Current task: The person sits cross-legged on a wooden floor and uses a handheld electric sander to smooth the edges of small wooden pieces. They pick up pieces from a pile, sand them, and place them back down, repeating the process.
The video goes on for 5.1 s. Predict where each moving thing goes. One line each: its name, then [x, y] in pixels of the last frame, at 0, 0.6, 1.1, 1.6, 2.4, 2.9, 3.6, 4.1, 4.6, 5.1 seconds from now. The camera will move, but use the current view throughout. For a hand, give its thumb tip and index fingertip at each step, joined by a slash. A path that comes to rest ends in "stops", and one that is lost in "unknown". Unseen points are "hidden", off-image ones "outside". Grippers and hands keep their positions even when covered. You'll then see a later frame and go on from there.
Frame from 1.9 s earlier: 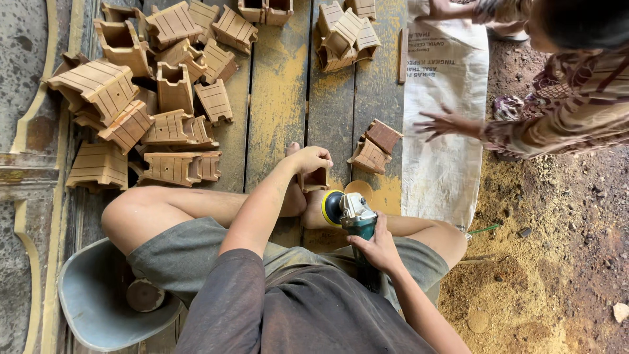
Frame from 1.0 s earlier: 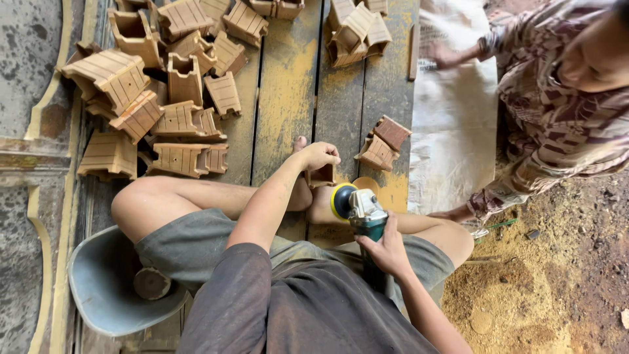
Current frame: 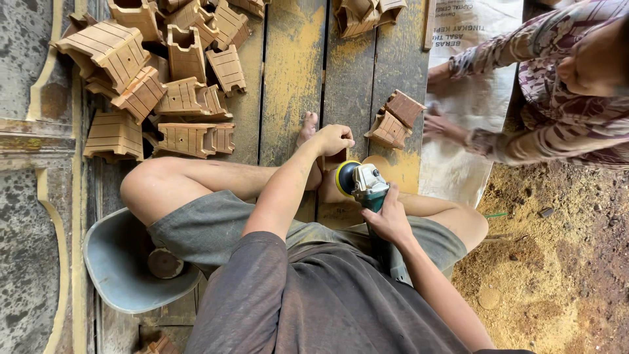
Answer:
handheld electric sander with yellow disc: [370, 189] [370, 189] [376, 188] [372, 191] [370, 191] [374, 192] [384, 195] [370, 191] stops
right hand: [363, 210]/[385, 188] [365, 212]/[387, 188] [368, 209]/[394, 186] [367, 212]/[388, 189] [362, 212]/[386, 190] [364, 211]/[389, 189] [372, 216]/[400, 193] [362, 212]/[385, 185] [357, 211]/[377, 185] [363, 209]/[384, 188]

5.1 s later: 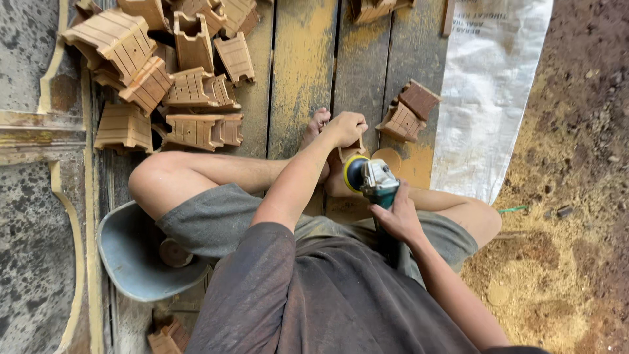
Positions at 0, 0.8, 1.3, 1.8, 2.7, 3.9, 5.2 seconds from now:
handheld electric sander with yellow disc: [378, 185] [371, 184] [368, 183] [374, 184] [398, 186] [379, 178] [380, 180]
small hollow wooden box: [351, 147] [352, 148] [351, 146] [350, 146] [340, 139] [342, 147] [342, 149]
left hand: [365, 126]/[362, 132] [367, 129]/[364, 134] [366, 128]/[362, 133] [364, 129]/[362, 132] [329, 133]/[329, 128] [361, 128]/[357, 133] [362, 131]/[360, 134]
right hand: [373, 205]/[394, 183] [364, 205]/[387, 182] [362, 204]/[384, 181] [367, 205]/[389, 183] [384, 203]/[415, 184] [368, 197]/[395, 176] [370, 199]/[394, 178]

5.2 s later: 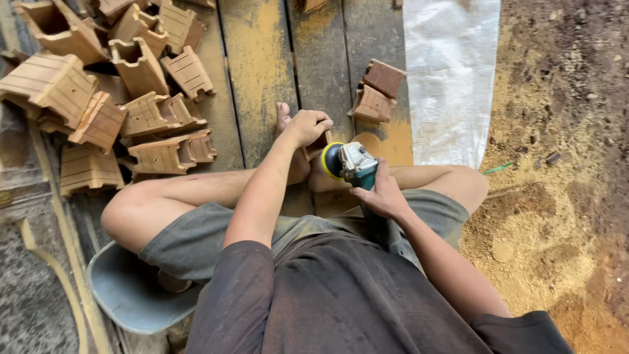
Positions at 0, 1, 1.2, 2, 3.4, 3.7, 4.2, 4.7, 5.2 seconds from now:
handheld electric sander with yellow disc: [359, 168] [365, 172] [354, 173] [349, 175] [388, 167] [387, 168] [381, 168] [379, 167] [363, 164]
small hollow wooden box: [316, 144] [320, 139] [322, 139] [323, 140] [316, 141] [315, 130] [314, 132] [315, 139] [316, 141]
left hand: [332, 122]/[331, 124] [332, 114]/[330, 121] [331, 112]/[328, 119] [333, 112]/[330, 120] [327, 129]/[328, 121] [308, 124]/[316, 105] [309, 130]/[303, 120] [331, 123]/[334, 124] [332, 121]/[332, 126]
right hand: [351, 189]/[373, 162] [357, 196]/[380, 166] [348, 199]/[368, 167] [348, 199]/[365, 168] [374, 185]/[406, 158] [374, 186]/[407, 161] [370, 188]/[399, 161] [367, 186]/[395, 159] [355, 185]/[378, 157]

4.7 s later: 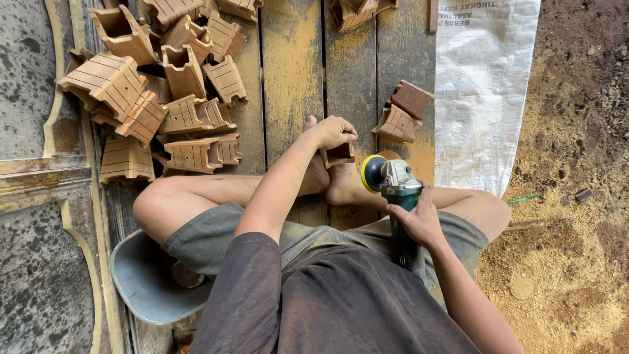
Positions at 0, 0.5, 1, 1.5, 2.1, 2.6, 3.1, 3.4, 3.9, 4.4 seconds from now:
handheld electric sander with yellow disc: [399, 186] [383, 181] [379, 180] [390, 181] [381, 178] [380, 179] [386, 180] [399, 187] [373, 188] [370, 187]
right hand: [386, 203]/[416, 179] [373, 201]/[399, 175] [370, 200]/[396, 174] [380, 201]/[407, 177] [371, 197]/[397, 173] [371, 199]/[395, 175] [377, 199]/[401, 175] [388, 207]/[416, 183] [366, 212]/[387, 184] [363, 209]/[384, 180]

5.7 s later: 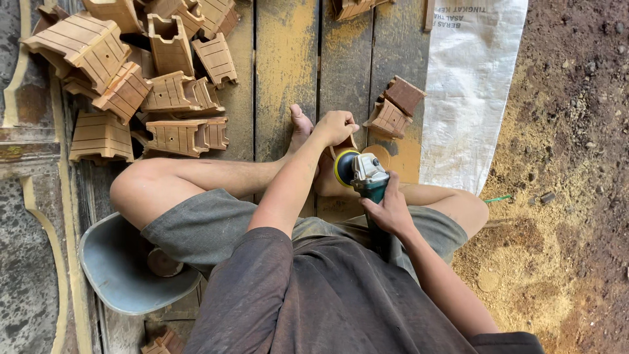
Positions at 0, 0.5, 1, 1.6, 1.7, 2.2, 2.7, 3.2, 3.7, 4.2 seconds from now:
handheld electric sander with yellow disc: [370, 178] [392, 184] [421, 194] [426, 201] [424, 199] [404, 198] [400, 199] [400, 201] [405, 206] [399, 199]
small hollow wooden box: [344, 145] [334, 152] [373, 94] [399, 114] stops
reddish grooved wooden box: [122, 91] [122, 91] [122, 91] [122, 91] [122, 91] [124, 90] [68, 110] [123, 78] [330, 129] [333, 158]
left hand: [357, 127]/[354, 129] [349, 139]/[351, 136] [368, 107]/[361, 89] [379, 97]/[370, 117] [374, 104]/[355, 105] [125, 91]/[101, 115] [49, 116]/[54, 130] [135, 86]/[130, 77] [325, 141]/[332, 136] [327, 166]/[332, 135]
right hand: [363, 200]/[384, 175] [380, 201]/[409, 180] [406, 209]/[436, 200] [412, 217]/[442, 202] [410, 217]/[439, 203] [393, 221]/[420, 196] [389, 222]/[416, 197] [390, 223]/[415, 199] [393, 227]/[420, 204] [384, 217]/[415, 194]

